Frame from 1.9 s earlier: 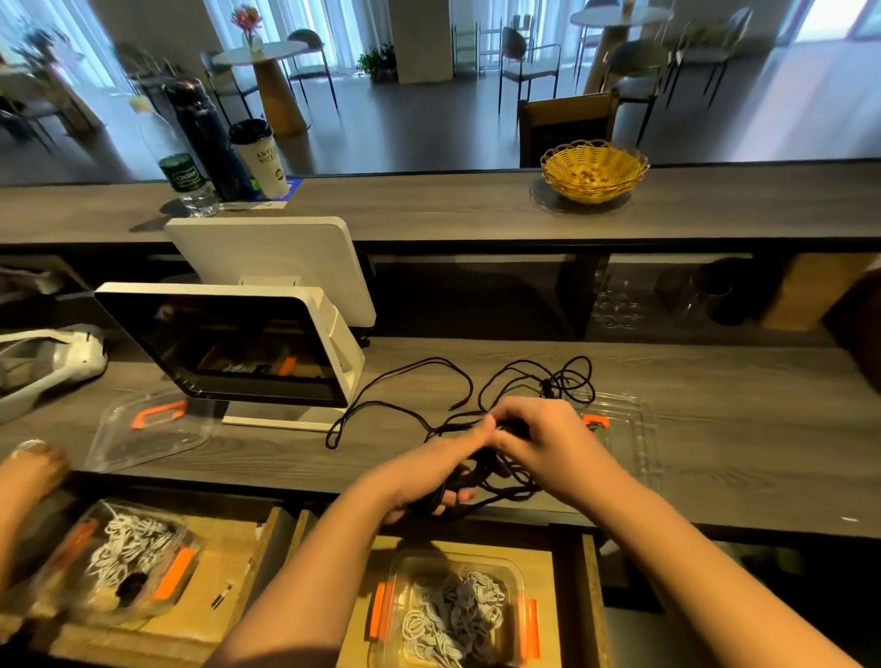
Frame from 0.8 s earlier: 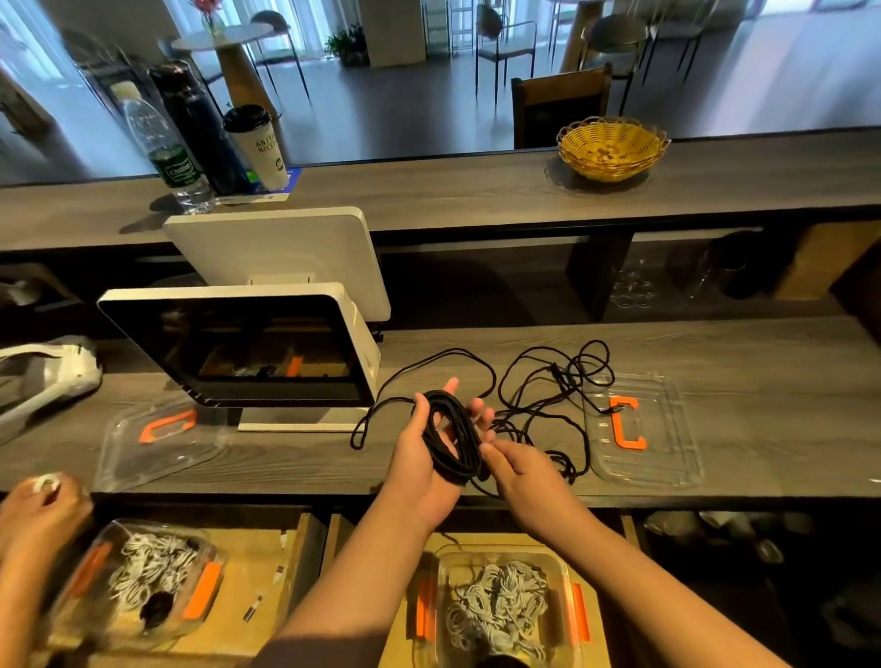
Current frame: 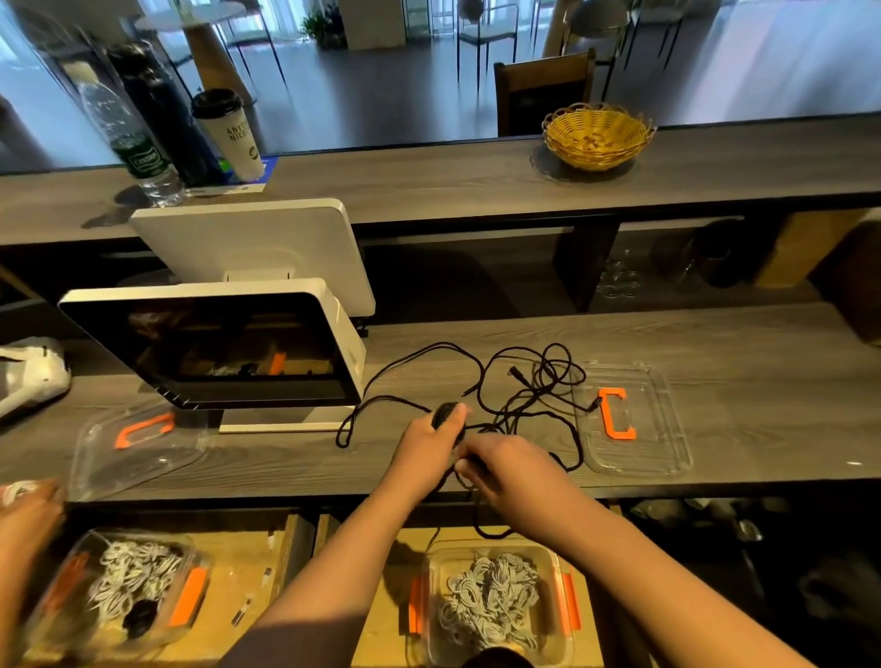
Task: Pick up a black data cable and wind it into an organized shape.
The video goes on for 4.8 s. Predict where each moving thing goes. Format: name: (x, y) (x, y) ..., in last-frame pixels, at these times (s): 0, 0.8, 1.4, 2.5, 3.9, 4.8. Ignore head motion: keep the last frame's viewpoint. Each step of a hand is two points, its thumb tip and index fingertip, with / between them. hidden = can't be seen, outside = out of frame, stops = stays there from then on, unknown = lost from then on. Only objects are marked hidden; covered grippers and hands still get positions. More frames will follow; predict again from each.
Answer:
thick black data cable: (449, 427) (454, 476) (461, 423) (490, 434) (544, 422) (535, 488)
left hand: (462, 400)/(474, 424) (492, 441)/(500, 478) (443, 372)/(486, 372) (501, 367)/(527, 402) (510, 368)/(554, 341) (553, 435)/(541, 474)
right hand: (453, 460)/(452, 461) (488, 417)/(490, 420) (497, 418)/(486, 443) (492, 419)/(496, 410) (522, 447)/(499, 436) (526, 553)/(524, 525)

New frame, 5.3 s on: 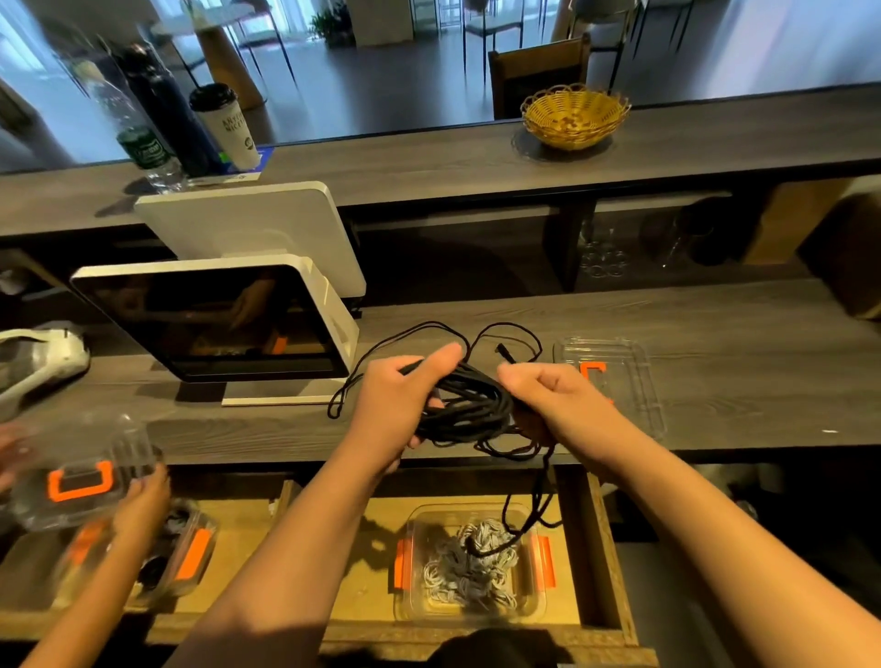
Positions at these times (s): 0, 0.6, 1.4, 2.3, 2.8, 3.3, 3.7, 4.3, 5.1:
thick black data cable: (464, 405) (441, 370) (487, 452) (444, 371) (460, 413) (473, 467) (471, 457) (465, 465) (444, 424)
left hand: (455, 344)/(453, 385) (412, 325)/(413, 384) (512, 409)/(501, 437) (424, 351)/(435, 367) (460, 377)/(443, 403) (503, 439)/(469, 449) (490, 420)/(473, 436) (479, 425)/(485, 435) (443, 390)/(451, 399)
right hand: (496, 367)/(493, 412) (447, 437)/(461, 461) (490, 400)/(483, 410) (449, 448)/(432, 452) (468, 438)/(467, 435) (488, 431)/(482, 416) (505, 403)/(497, 357) (522, 381)/(499, 385) (494, 411)/(475, 411)

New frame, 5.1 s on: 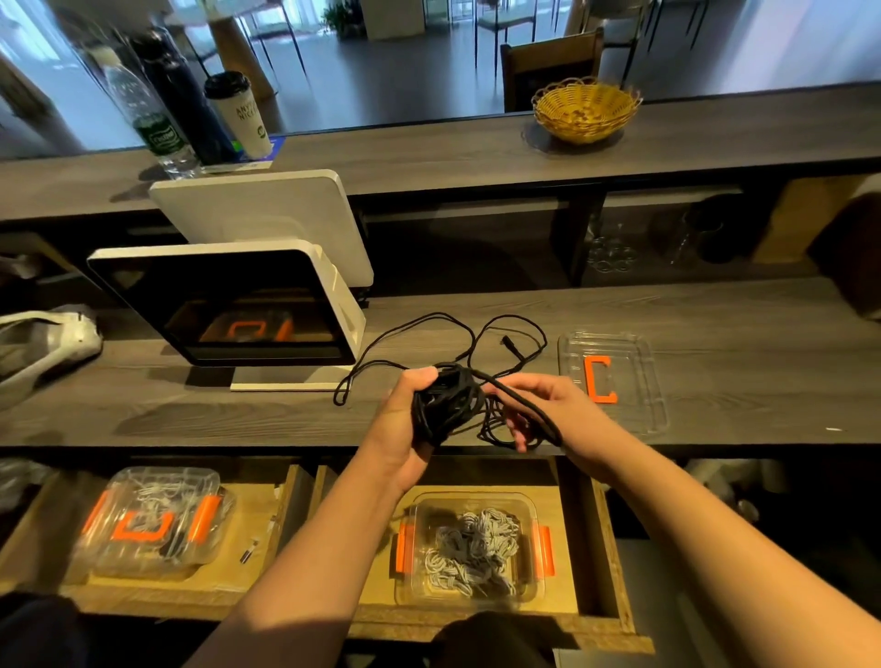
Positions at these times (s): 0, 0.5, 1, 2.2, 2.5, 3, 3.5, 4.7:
thick black data cable: (452, 404) (477, 424) (495, 432) (464, 353) (466, 373) (521, 475) (526, 456) (515, 401)
left hand: (451, 370)/(459, 379) (479, 388)/(483, 399) (495, 399)/(504, 412) (441, 325)/(433, 342) (456, 350)/(446, 382) (539, 424)/(521, 467) (542, 435)/(529, 435) (510, 377)/(513, 376)
right hand: (501, 393)/(481, 392) (521, 375)/(518, 399) (499, 426)/(486, 384) (503, 464)/(521, 465) (545, 446)/(526, 450) (571, 399)/(538, 373) (518, 459)/(503, 430) (515, 426)/(535, 454)

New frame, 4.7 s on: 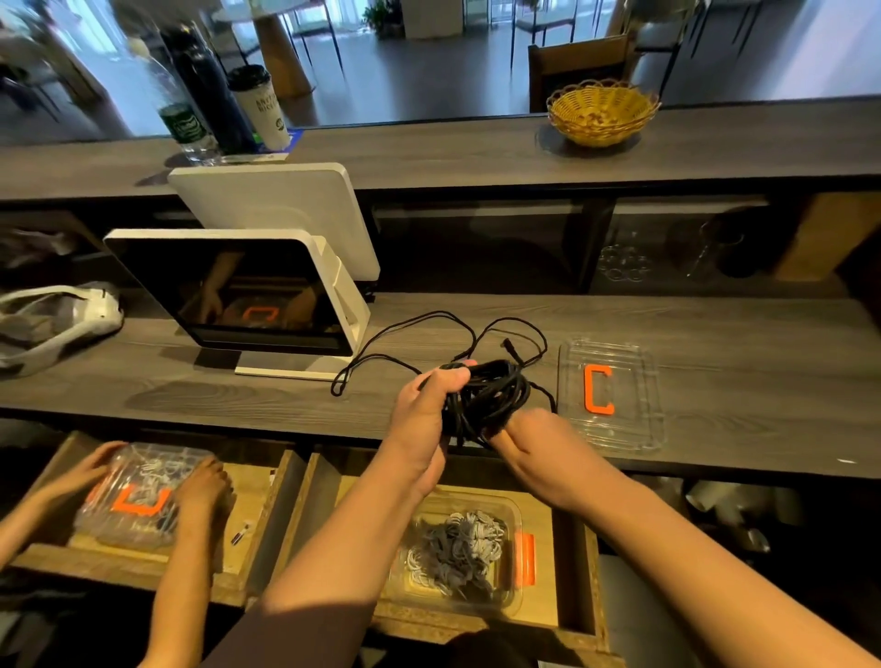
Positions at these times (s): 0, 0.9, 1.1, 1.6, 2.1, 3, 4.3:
thick black data cable: (482, 399) (497, 433) (496, 436) (461, 391) (455, 390) (477, 403) (475, 429)
left hand: (473, 374)/(482, 374) (483, 356)/(485, 409) (503, 389)/(500, 410) (439, 356)/(444, 380) (430, 361)/(430, 395) (458, 370)/(460, 408) (467, 380)/(466, 429)
right hand: (482, 425)/(498, 455) (485, 387)/(482, 380) (498, 371)/(484, 364) (485, 437)/(467, 415) (458, 460)/(450, 446) (483, 400)/(468, 386) (501, 422)/(471, 407)

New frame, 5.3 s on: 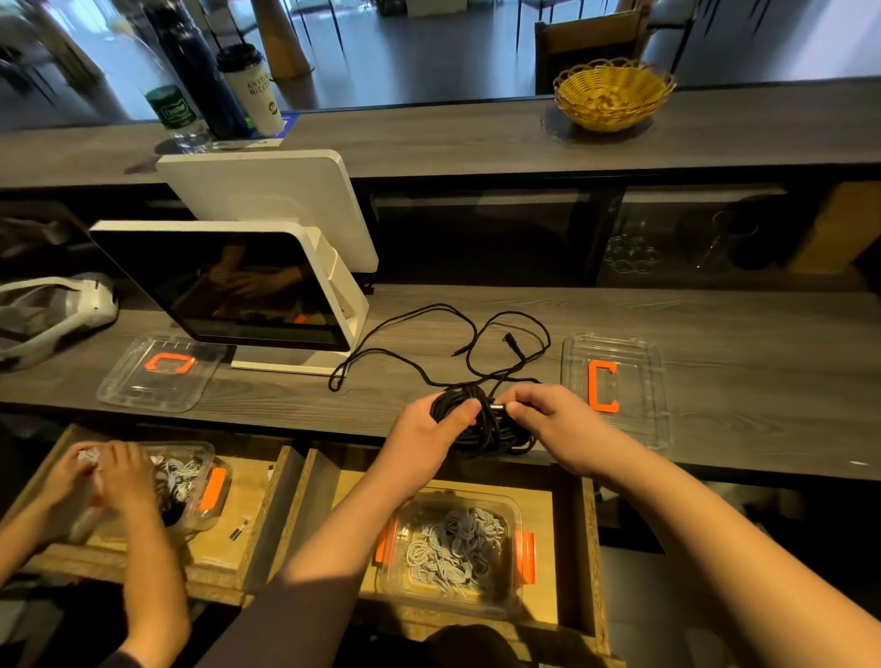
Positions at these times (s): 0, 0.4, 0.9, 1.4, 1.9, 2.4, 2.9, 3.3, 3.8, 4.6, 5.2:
thick black data cable: (482, 420) (475, 412) (482, 416) (482, 407) (486, 407) (483, 403) (458, 466) (449, 523) (418, 527) stops
thin black data cable: (504, 364) (504, 364) (504, 364) (504, 364) (504, 364) (504, 364) (504, 364) (504, 364) (452, 380) (427, 336) (381, 296)
left hand: (478, 397)/(480, 418) (459, 394)/(473, 404) (472, 390)/(492, 393) (462, 381)/(480, 393) (473, 381)/(489, 400) (466, 375)/(485, 377) (440, 445)/(445, 458) (425, 518)/(420, 518) (423, 461)/(423, 453) (430, 396)/(431, 392) (373, 318)/(365, 332)
right hand: (504, 405)/(486, 412) (498, 398)/(478, 397) (499, 409)/(491, 408) (503, 397)/(494, 397) (498, 396)/(476, 399) (493, 391)/(479, 397) (471, 457)/(471, 445) (458, 515)/(463, 507) (469, 438)/(468, 439) (491, 372)/(485, 377) (504, 311)/(495, 319)

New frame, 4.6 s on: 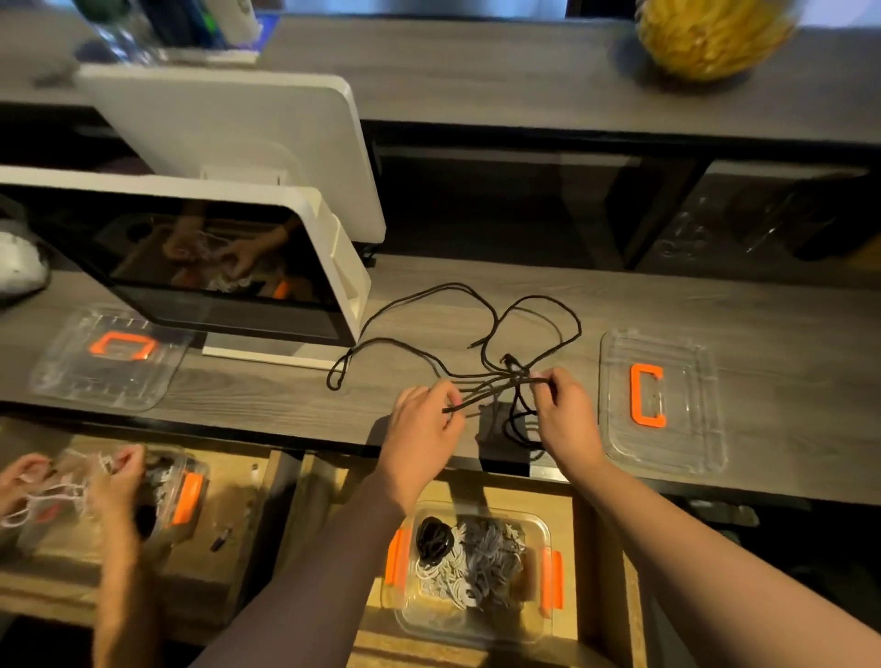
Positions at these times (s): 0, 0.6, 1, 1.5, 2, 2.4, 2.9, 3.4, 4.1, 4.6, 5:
thin black data cable: (507, 379) (520, 409) (702, 605) (815, 608) hidden hidden hidden hidden hidden hidden hidden
left hand: (461, 408)/(462, 403) (409, 331)/(398, 354) (541, 321)/(546, 359) (471, 400)/(471, 445) (528, 415)/(511, 485) (420, 397)/(460, 405) (366, 364)/(441, 348) (406, 348)/(464, 355) (464, 431)/(498, 431) (364, 344)/(436, 315) (348, 343)/(411, 315)
right hand: (538, 378)/(528, 382) (592, 322)/(578, 332) (541, 347)/(534, 318) (635, 384)/(623, 394) (575, 429)/(560, 445) (468, 462)/(454, 487) (434, 474)/(410, 495) (392, 533)/(377, 506) (471, 423)/(462, 450) (449, 439)/(436, 492) (429, 488)/(425, 511)

